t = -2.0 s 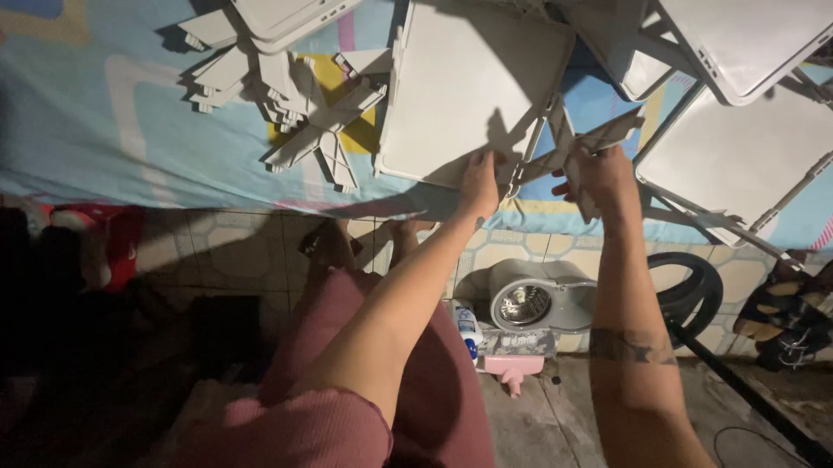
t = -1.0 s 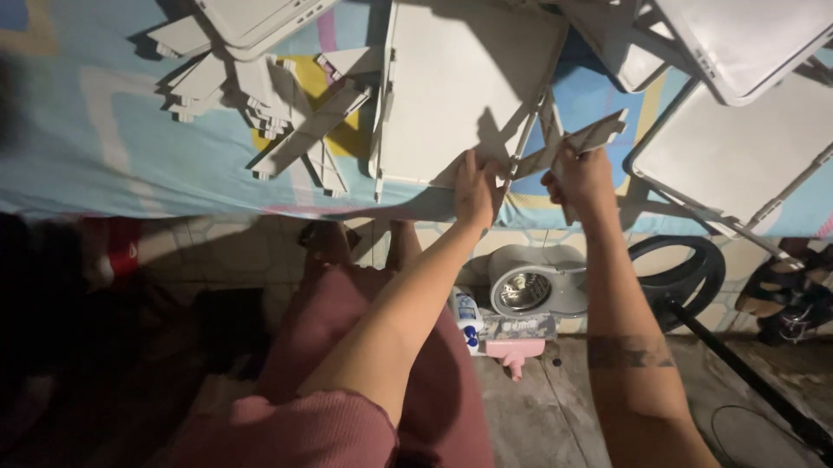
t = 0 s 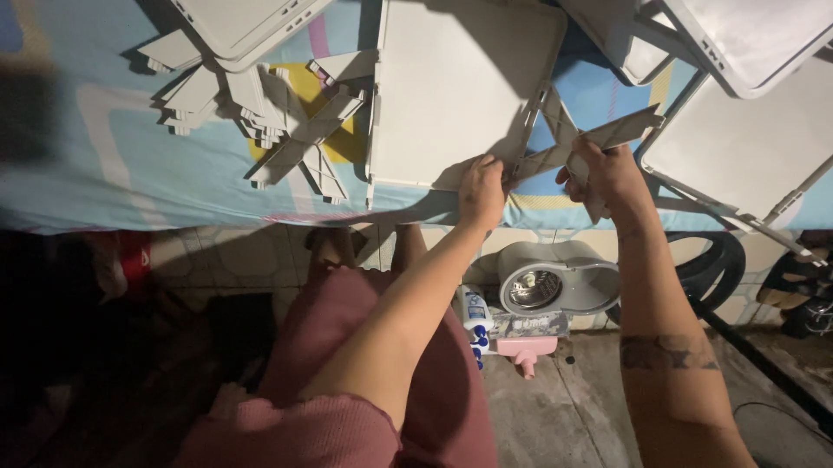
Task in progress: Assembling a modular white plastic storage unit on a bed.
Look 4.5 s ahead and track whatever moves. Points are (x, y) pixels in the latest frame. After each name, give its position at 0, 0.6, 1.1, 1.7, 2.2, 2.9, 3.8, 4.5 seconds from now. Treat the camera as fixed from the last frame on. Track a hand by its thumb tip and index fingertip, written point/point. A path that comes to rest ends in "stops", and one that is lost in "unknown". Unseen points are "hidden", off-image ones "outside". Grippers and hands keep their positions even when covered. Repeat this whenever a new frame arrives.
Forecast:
white plastic panel with X-shaped legs: (462, 96) (467, 90) (470, 89) (473, 99) (473, 99) (473, 99) (507, 91) (700, 72)
white X-shaped plastic brace: (577, 147) (565, 145) (558, 147) (570, 146) (573, 152) (569, 159) (580, 175) (635, 169)
left hand: (498, 172)/(499, 169) (510, 173)/(510, 168) (518, 175)/(515, 170) (570, 97)/(569, 84) (580, 129)/(594, 111) (566, 149)/(573, 120) (686, 127)/(693, 115) (693, 32)/(710, 41)
right hand: (578, 136)/(570, 146) (568, 136)/(559, 141) (558, 141)/(545, 165) (563, 144)/(556, 155) (573, 150)/(570, 151) (568, 158)/(564, 166) (564, 186)/(562, 167) (585, 201)/(672, 160)

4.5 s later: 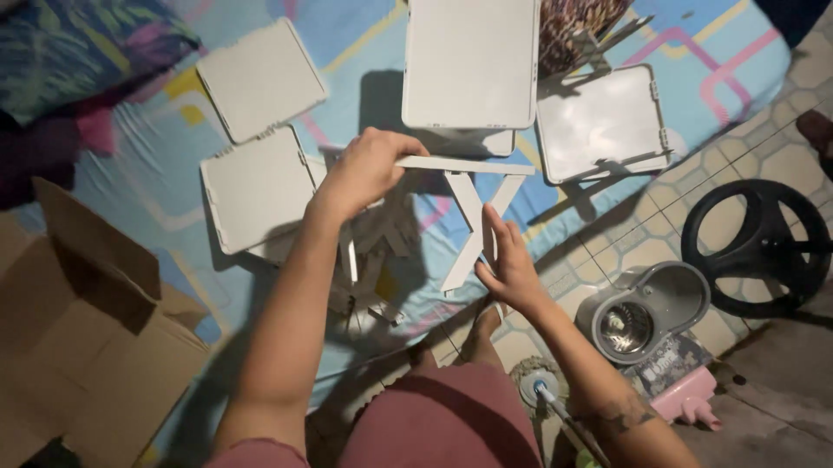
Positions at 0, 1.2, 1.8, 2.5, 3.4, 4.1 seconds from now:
white plastic panel with X-shaped legs: (449, 166) (585, 23) outside outside outside outside
white X-shaped plastic brace: (483, 226) hidden (623, 101) (618, 76) (621, 62) (605, 77)
left hand: (399, 171)/(421, 163) (498, 48)/(486, 40) (523, 2)/(510, 16) (462, 18)/(473, 2) (476, 54)/(457, 38) (472, 68)/(457, 51)
right hand: (479, 263)/(491, 207) (679, 63)/(659, 57) (721, 1)/(697, 12) outside outside outside

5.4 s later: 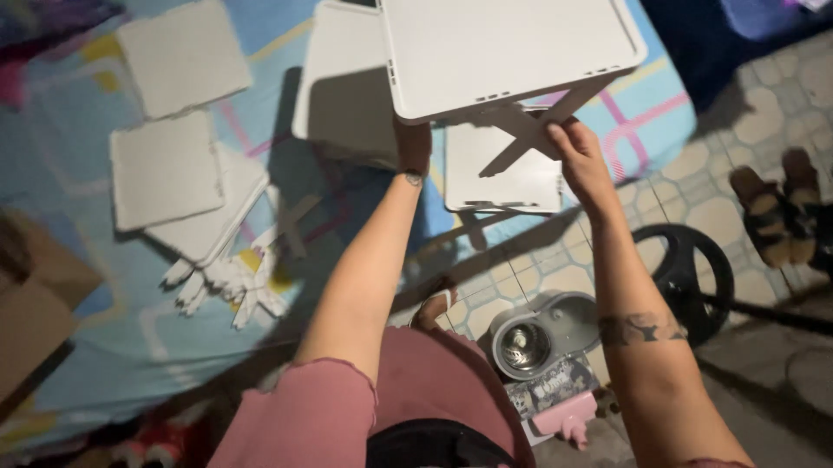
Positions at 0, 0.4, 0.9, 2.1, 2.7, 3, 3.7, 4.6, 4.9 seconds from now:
white plastic panel with X-shaped legs: (510, 45) (376, 52) (257, 53) (219, 78) (236, 89) (244, 94) stops
white X-shaped plastic brace: (534, 133) (409, 132) (287, 136) (244, 138) hidden hidden hidden hidden hidden
white square plastic panel: (167, 170) (167, 170) (167, 170) (92, 222) (214, 176) (458, 179) (586, 178) (564, 158) (572, 151)
left hand: (423, 105)/(417, 92) (319, 128)/(308, 118) (241, 211)/(234, 199) (93, 240)/(51, 245) outside (328, 148)/(338, 157) (517, 108)/(515, 96) (505, 98)/(485, 92) (512, 189)/(502, 195)
right hand: (552, 130)/(543, 124) (402, 140)/(407, 107) (275, 148)/(284, 112) (243, 139)/(256, 116) (347, 216)/(343, 211) (554, 224)/(534, 217) (640, 232)/(636, 225) (621, 219)/(608, 224) (630, 211)/(616, 219)

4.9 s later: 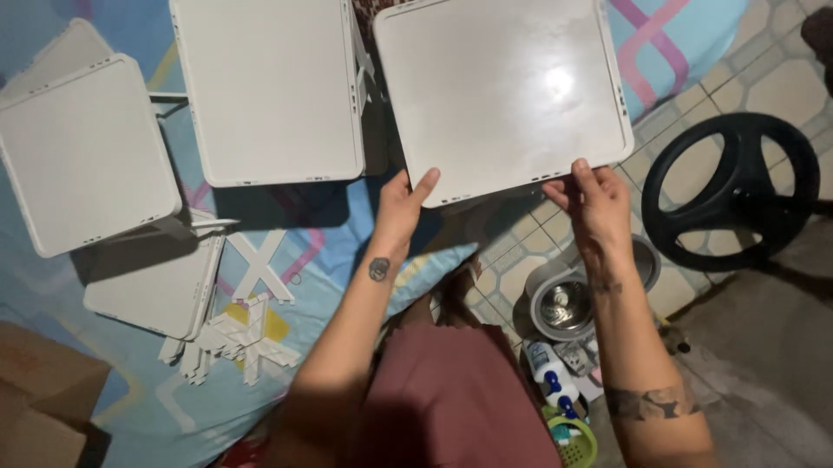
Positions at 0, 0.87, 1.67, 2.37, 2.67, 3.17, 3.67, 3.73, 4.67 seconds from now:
white square plastic panel: (501, 94) (493, 116) (490, 124) (487, 118) (514, 124) (577, 133) (632, 110) (646, 111) (632, 90)
white plastic tray panel with X-shaped supports: hidden hidden hidden hidden hidden hidden (561, 82) (561, 79) (543, 117)
left hand: (437, 170)/(435, 169) (520, 224)/(526, 172) (525, 190)/(525, 174) (526, 193)/(526, 173) (451, 49)/(417, 10) (500, 116)/(478, 96) (573, 156)/(544, 89) (597, 166)/(564, 102) (674, 103)/(677, 80)
right hand: (584, 160)/(571, 170) (569, 170)/(560, 179) (555, 175)/(552, 181) (539, 180)/(541, 177) (564, 194)/(565, 189) (675, 152)/(673, 141) (713, 127)/(708, 113) (714, 113)/(712, 100) (654, 136)/(660, 76)

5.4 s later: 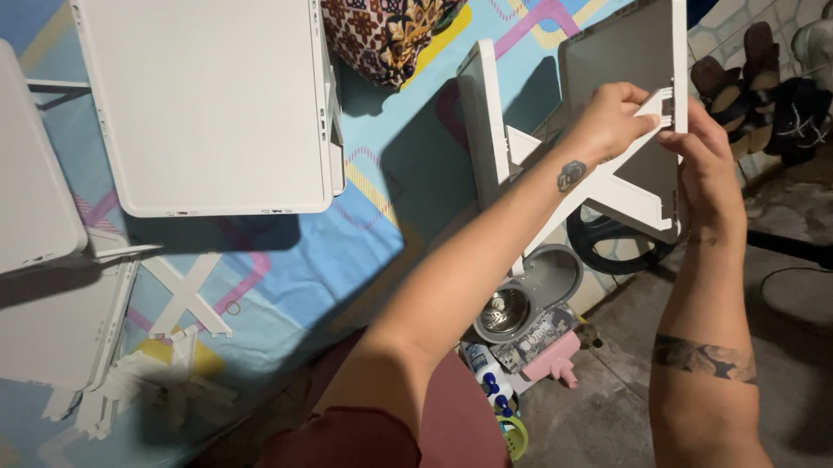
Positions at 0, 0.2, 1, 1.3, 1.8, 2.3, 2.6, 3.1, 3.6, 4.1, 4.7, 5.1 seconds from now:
white square plastic panel: (638, 91) (643, 90) (610, 106) (585, 104) (592, 114) (628, 77) (612, 92) (605, 92) (593, 44) (543, 98) (453, 127) (414, 149)
white plastic tray panel with X-shaped supports: (484, 130) (487, 130) (449, 128) (444, 122) (446, 114) (454, 109) (442, 108) (436, 113) (527, 188) (523, 227) (460, 259) (460, 259)
left hand: (656, 118)/(651, 101) (659, 116)/(655, 99) (650, 79)/(613, 85) (602, 72)/(565, 70) (605, 66)/(560, 44) (607, 57)/outside (604, 162)/(646, 98) (609, 139)/(628, 88) (548, 23)/outside (533, 28)/(520, 25) (520, 138)/(511, 65) (517, 145)/(484, 125)
right hand: (666, 140)/(657, 102) (680, 143)/(660, 95) (661, 108)/(615, 96) (626, 111)/(588, 95) (633, 101)/(587, 62) (619, 147)/(647, 101) (611, 156)/(630, 111) (609, 159)/(625, 118) (608, 131)/(593, 123) (592, 146)/(568, 141) (508, 156)/(496, 137) (507, 154)/(493, 138)

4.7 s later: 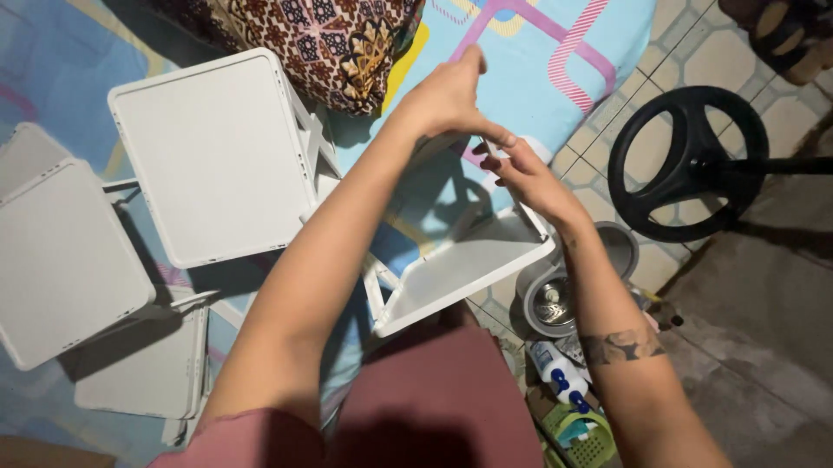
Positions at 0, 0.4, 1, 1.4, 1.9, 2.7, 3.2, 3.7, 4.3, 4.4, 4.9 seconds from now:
white plastic panel with X-shaped legs: (65, 260) (65, 260) (65, 260) (65, 260) (65, 260) (65, 260) outside outside (207, 122) (252, 106) (277, 150)
white square plastic panel: (423, 149) (385, 181) (429, 145) (466, 65) (469, 72) (534, 36) stops
white plastic tray panel with X-shaped supports: (466, 273) (461, 274) (489, 270) hidden hidden hidden hidden hidden hidden hidden hidden
left hand: (500, 141)/(475, 71) (491, 151)/(455, 138) (545, 161)/(547, 134) (494, 181)/(506, 149) (463, 108)/(413, 59) (216, 164)/(163, 151) (105, 258)/(37, 234) outside (171, 64)/(137, 13) (221, 88)/(201, 46) (244, 143)/(222, 123)
right hand: (494, 161)/(483, 143) (490, 160)/(478, 145) (555, 174)/(545, 130) (544, 165)/(560, 138) (545, 95)/(578, 80) (462, 121)/(523, 113) (210, 241)/(181, 209) (215, 172)/(198, 140) (507, 89)/(483, 77) (514, 101)/(494, 90) (403, 138)/(419, 75)

